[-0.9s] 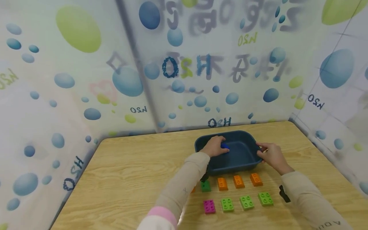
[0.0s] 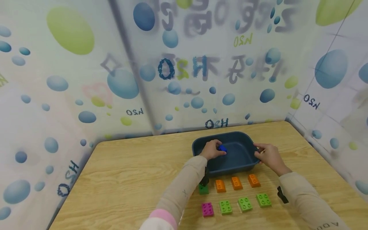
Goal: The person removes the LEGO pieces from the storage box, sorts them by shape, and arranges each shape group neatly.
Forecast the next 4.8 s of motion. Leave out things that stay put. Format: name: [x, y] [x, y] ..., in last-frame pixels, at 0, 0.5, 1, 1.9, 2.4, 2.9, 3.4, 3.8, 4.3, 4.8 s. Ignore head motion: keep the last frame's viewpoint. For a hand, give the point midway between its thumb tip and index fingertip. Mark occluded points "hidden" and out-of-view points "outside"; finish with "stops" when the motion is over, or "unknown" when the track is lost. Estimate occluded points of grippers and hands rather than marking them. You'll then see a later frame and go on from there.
blue LEGO brick: [223, 149] [222, 151] [221, 151] [212, 152] [201, 165] [197, 177] [191, 196] [187, 210] stops
left hand: [222, 149] [221, 150] [219, 151] [211, 153] [201, 167] [198, 179] [193, 197] [189, 211] [191, 215] [189, 215]

